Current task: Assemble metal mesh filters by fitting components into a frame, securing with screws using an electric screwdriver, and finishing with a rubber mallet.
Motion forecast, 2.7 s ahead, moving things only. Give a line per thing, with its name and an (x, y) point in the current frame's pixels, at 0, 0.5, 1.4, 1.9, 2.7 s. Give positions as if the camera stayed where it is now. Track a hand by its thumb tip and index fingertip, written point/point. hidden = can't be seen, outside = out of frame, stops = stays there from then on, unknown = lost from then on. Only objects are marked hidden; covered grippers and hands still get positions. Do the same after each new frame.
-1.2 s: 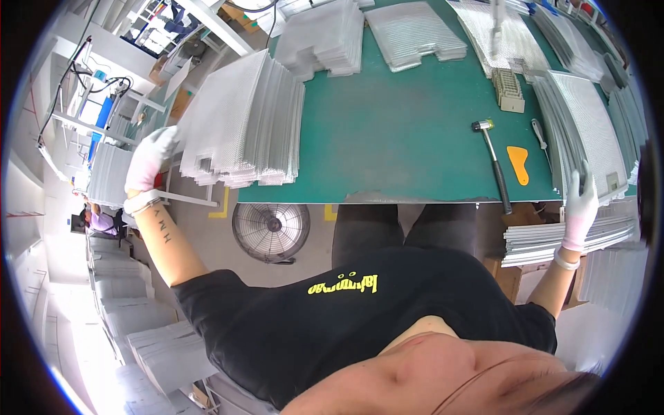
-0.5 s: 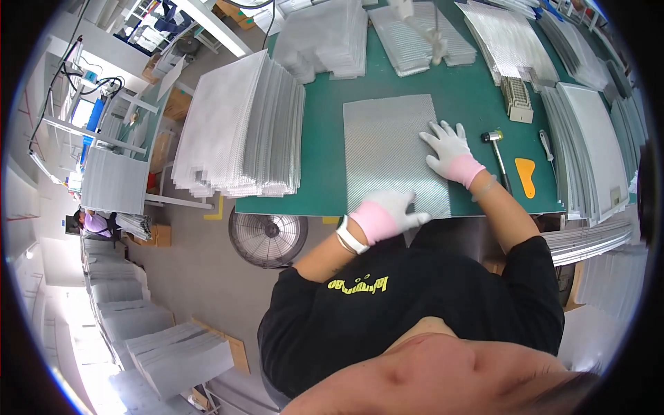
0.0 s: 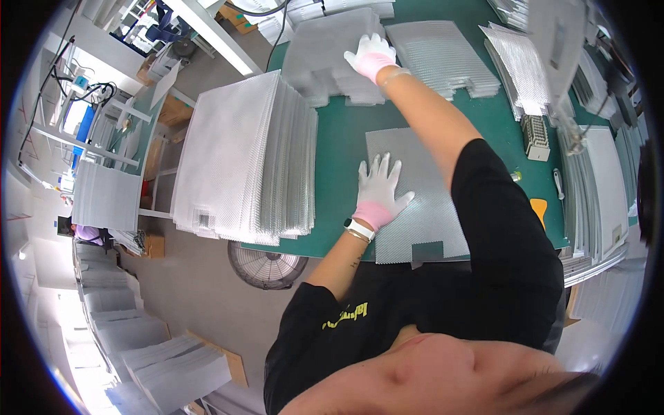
notched metal mesh sheet: (332, 50) (327, 49) (383, 82) (421, 195) (418, 191)
left hand: (410, 194)/(396, 161) (411, 193)/(397, 161) (373, 177)/(372, 150) (388, 225)/(358, 195) (386, 226)/(360, 193)
right hand: (351, 54)/(365, 40) (352, 56)/(360, 42) (460, 86)/(457, 55) (469, 215)/(476, 183) (460, 223)/(466, 201)

